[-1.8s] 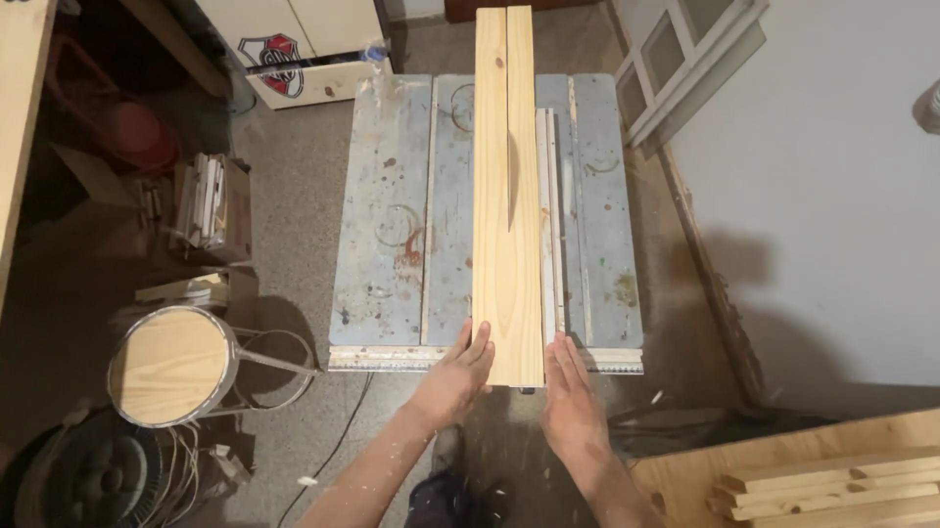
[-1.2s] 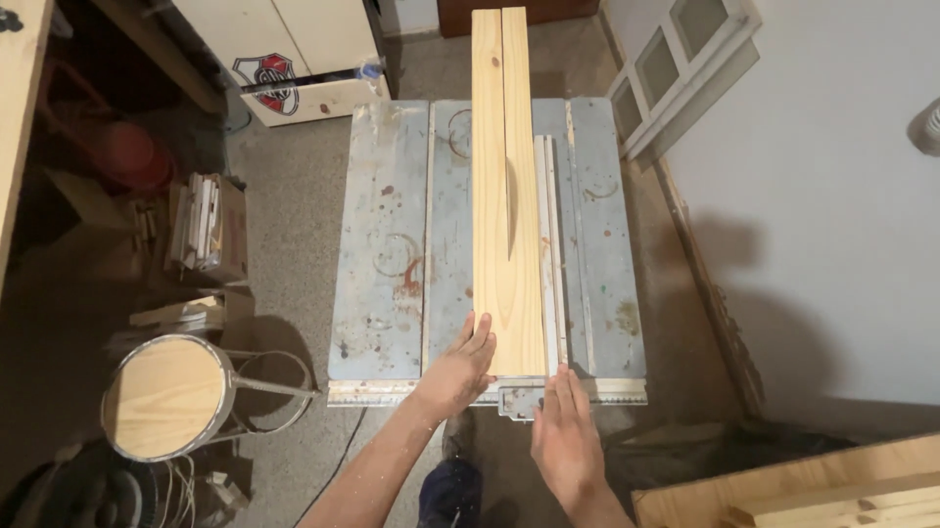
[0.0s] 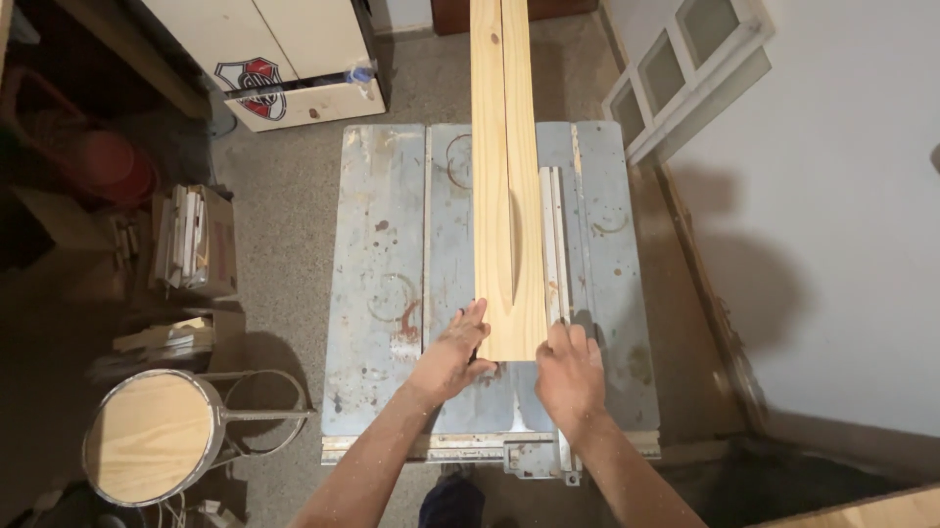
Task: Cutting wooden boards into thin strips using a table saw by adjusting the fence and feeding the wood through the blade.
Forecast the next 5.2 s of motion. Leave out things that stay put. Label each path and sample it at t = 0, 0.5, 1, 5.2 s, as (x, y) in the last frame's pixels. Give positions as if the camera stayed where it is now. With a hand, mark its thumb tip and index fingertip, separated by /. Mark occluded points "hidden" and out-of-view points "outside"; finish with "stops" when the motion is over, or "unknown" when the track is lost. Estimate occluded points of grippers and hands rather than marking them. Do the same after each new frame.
pine board with a knot: (492, 176) (492, 160) (491, 130) outside
plain narrow pine board: (524, 176) (521, 149) (520, 106) (645, 403)
left hand: (499, 372)/(488, 329) (497, 343)/(488, 301) (497, 319)/(488, 280) outside/(451, 508)
right hand: (547, 364)/(549, 365) (546, 334)/(545, 331) (544, 317)/(543, 309) outside

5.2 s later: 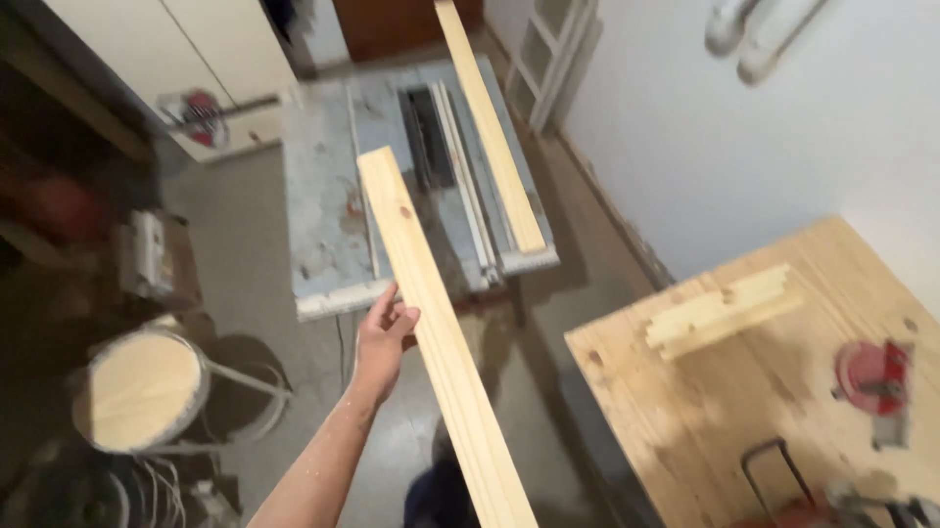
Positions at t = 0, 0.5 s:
pine board with a knot: (438, 337) (361, 283)
left hand: (415, 310)/(396, 289) (288, 397)/(310, 332)
right hand: (515, 481)/(485, 491) (453, 297)/(337, 332)

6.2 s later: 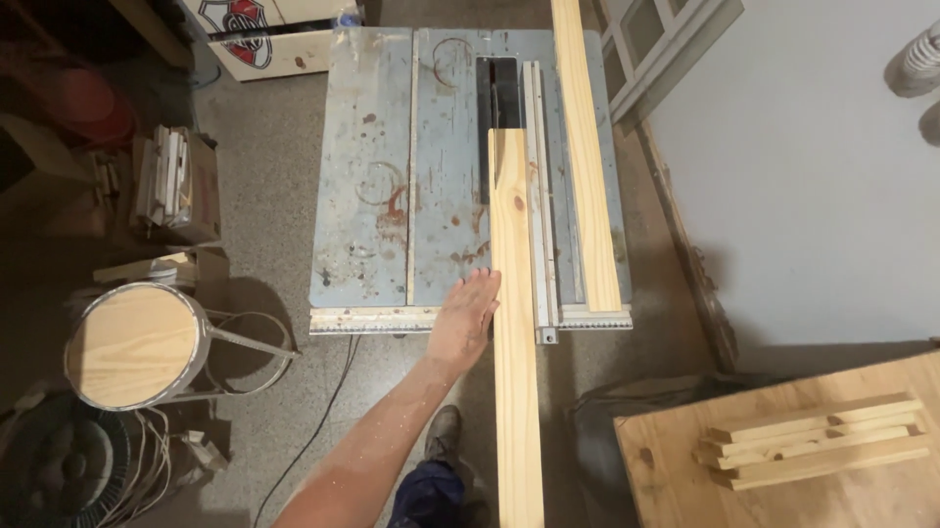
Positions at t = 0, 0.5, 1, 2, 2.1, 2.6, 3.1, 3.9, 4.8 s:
pine board with a knot: (515, 326) (512, 297) (510, 266) (507, 189) (506, 192) (507, 159) (504, 130) (503, 81) (501, 49)
left hand: (498, 306)/(497, 274) (491, 305)/(489, 274) (483, 305)/(483, 274) (497, 401)/(498, 365) (483, 399)/(498, 371) (468, 370)/(500, 330) (480, 332)/(495, 294) (484, 274)/(496, 248) (486, 236)/(471, 235)

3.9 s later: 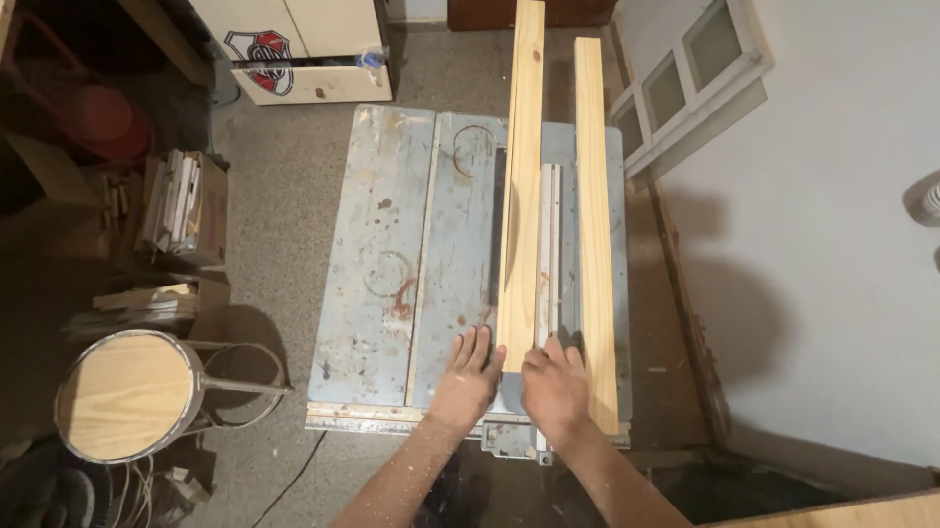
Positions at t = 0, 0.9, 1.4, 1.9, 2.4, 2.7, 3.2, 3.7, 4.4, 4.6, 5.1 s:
pine board with a knot: (524, 183) (525, 149) (523, 141) (527, 127) (530, 97) (530, 51) (515, 55) (536, 93) (586, 261) (595, 245) (600, 244)
thin wood strip: hidden hidden hidden (509, 141) (442, 105) (359, 151) (297, 171) (284, 176) (370, 271) (374, 277) (368, 268)
left hand: (488, 372)/(502, 349) (493, 330)/(478, 327) (453, 203)/(455, 211) (520, 101)/(518, 91) (446, 62)/(441, 57) (363, 135)/(362, 131) (310, 184)/(317, 182) (297, 190)/(292, 180) (384, 303)/(378, 300) (393, 303)/(381, 300) (358, 303)/(365, 299)
right hand: (532, 378)/(531, 379) (530, 321)/(531, 327) (538, 332)/(531, 326) (530, 317)/(533, 296) (537, 274)/(534, 268) (535, 212)/(533, 214) (533, 127)/(531, 145) (573, 80)/(593, 88) (595, 425)/(639, 386) (591, 407)/(616, 404) (584, 405)/(616, 403)

